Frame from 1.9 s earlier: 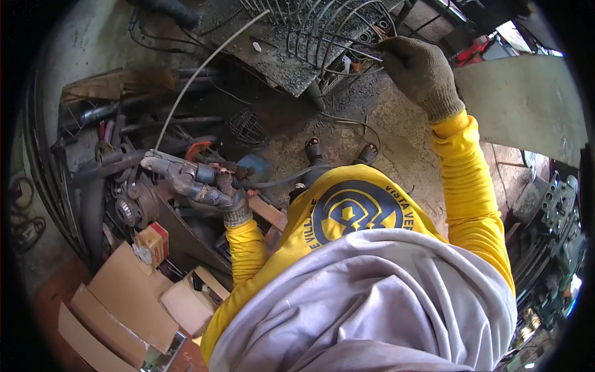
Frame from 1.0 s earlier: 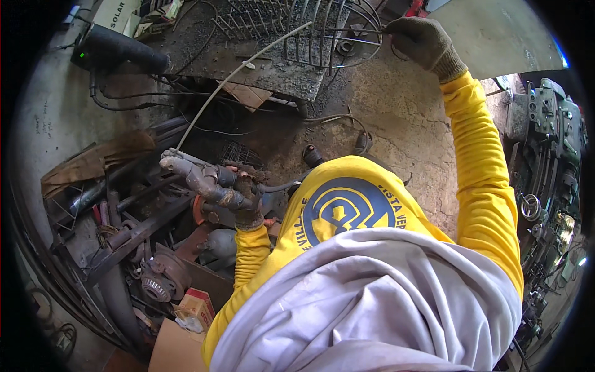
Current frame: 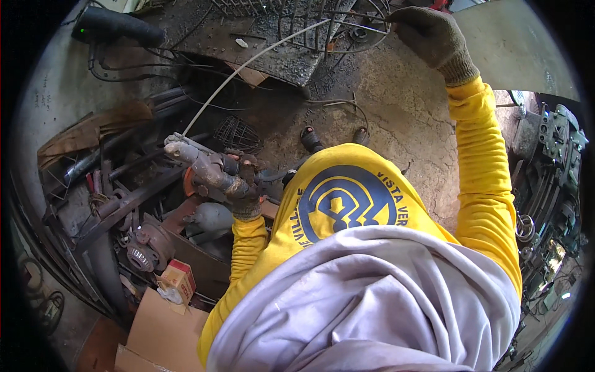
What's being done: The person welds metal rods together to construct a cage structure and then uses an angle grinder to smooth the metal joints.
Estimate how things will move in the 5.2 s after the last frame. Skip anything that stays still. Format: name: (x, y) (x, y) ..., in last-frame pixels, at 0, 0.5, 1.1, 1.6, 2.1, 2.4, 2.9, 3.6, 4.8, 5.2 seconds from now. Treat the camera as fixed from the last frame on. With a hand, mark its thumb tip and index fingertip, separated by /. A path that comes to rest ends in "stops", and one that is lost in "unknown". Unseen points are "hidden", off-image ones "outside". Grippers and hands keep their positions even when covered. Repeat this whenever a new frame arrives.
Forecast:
welding electrode holder with electrode: (205, 163) (206, 163) (207, 160) (203, 167) (202, 169) (217, 176) (170, 191) (165, 112) (151, 140) (153, 139)
left hand: (242, 173)/(234, 160) (247, 168)/(239, 158) (247, 168)/(240, 160) (241, 166)/(232, 159) (241, 168)/(225, 158) (246, 170)/(230, 159) (211, 174)/(190, 169) (190, 133)/(163, 125) (180, 150)/(157, 146) (187, 150)/(166, 143)

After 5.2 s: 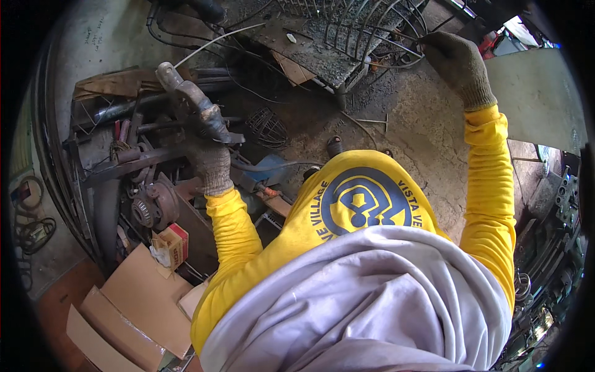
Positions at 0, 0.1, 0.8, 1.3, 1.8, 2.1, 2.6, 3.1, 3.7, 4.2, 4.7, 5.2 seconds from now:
welding electrode holder with electrode: (193, 102) (208, 98) (194, 107) (199, 107) (203, 104) (182, 145) (211, 147) (219, 137) (221, 136) (226, 129) (225, 122) (222, 120)
left hand: (221, 120)/(204, 109) (229, 120)/(211, 108) (189, 130)/(197, 115) (197, 129)/(203, 118) (199, 130)/(210, 115) (202, 145)/(209, 130) (235, 156)/(243, 150) (230, 143)/(240, 139) (243, 152)/(250, 140) (224, 145)/(242, 129) (236, 148)/(248, 129) (227, 146)/(246, 133)

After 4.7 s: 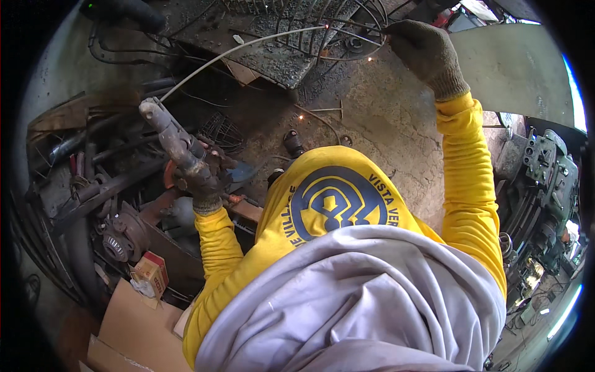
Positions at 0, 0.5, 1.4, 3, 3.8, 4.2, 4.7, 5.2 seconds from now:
welding electrode holder with electrode: (177, 141) (173, 141) (176, 152) (159, 175) (151, 171) (147, 169) (177, 152) (177, 153)
left hand: (193, 168)/(202, 144) (183, 168)/(200, 150) (187, 166)/(197, 147) (168, 176)/(175, 158) (164, 166)/(174, 149) (169, 175)/(177, 157) (185, 171)/(197, 148) (192, 167)/(204, 149)

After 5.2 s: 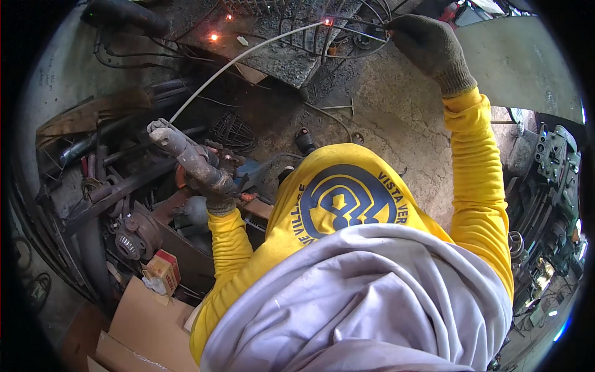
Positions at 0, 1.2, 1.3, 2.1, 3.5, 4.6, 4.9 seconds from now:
welding electrode holder with electrode: (189, 155) (182, 150) (182, 150) (188, 142) stops
left hand: (204, 169)/(215, 151) (198, 161)/(206, 145) (199, 162)/(207, 146) (209, 164)/(219, 146) (182, 154)/(188, 132) (200, 159)/(216, 139) (191, 154)/(202, 126)
right hand: (398, 34)/(394, 25) (397, 32)/(394, 24) (397, 31)/(394, 24) (394, 31)/(391, 22) (406, 29)/(409, 36) (399, 34)/(400, 22) (399, 33)/(400, 22)

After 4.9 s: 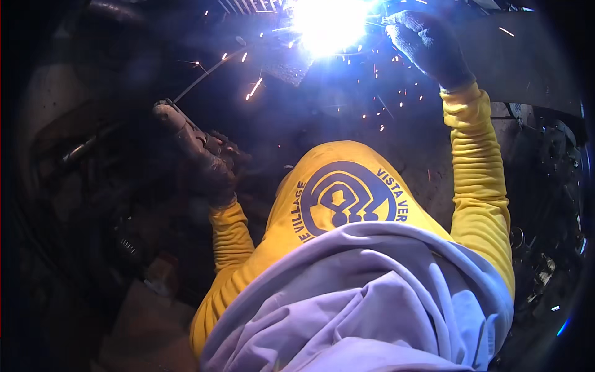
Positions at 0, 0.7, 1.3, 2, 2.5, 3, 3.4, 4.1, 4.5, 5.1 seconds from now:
welding electrode holder with electrode: (191, 138) (182, 148) (186, 145) (180, 157) (174, 160) (197, 134) (195, 135) (192, 134) stops
short straight metal rod: hidden (355, 19) (350, 23) (352, 23) (353, 24) (270, 101) (262, 135) (250, 141) (245, 141) (246, 146)
left hand: (193, 155)/(203, 126) (183, 168)/(194, 140) (198, 159)/(213, 149) (181, 164)/(203, 144) (183, 177)/(198, 148) (213, 139)/(219, 120) (216, 134)/(222, 116) (209, 134)/(215, 119) (205, 131)/(209, 118) (206, 137)/(207, 122)
right hand: (399, 30)/(399, 19) (389, 32)/(385, 22) (385, 32)/(381, 24) (384, 35)/(384, 33) (387, 36)/(381, 27) (307, 112)/(303, 104) (320, 90)/(331, 66) (319, 68)/(336, 64) (320, 66)/(332, 63) (343, 85)/(357, 61)

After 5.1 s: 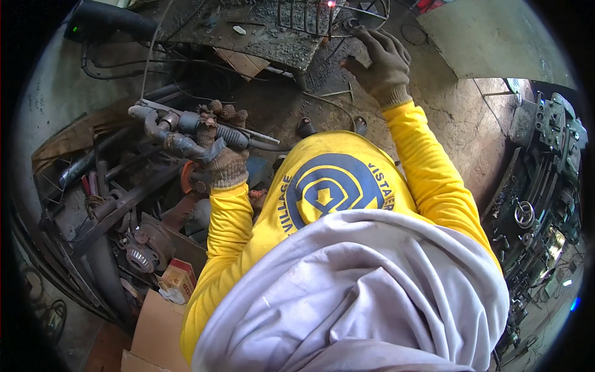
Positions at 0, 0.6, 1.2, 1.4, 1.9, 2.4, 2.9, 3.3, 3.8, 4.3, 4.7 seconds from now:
welding electrode holder with electrode: (184, 126) (185, 121) (191, 117) (230, 84) (312, 88) (331, 48) hidden hidden hidden hidden hidden
short straight metal rod: (249, 132) (252, 131) (262, 126) (316, 108) (435, 24) outside outside outside stops
left hand: (204, 126)/(205, 111) (205, 119)/(210, 104) (219, 116)/(219, 100) (277, 91)/(266, 75) (352, 88)/(340, 73) (389, 66)/(367, 45) outside unknown
right hand: (346, 59)/(358, 33) (329, 45)/(340, 35) (340, 63)/(350, 40) (352, 105)/(340, 93) (441, 52)/(429, 51) outside outside unknown

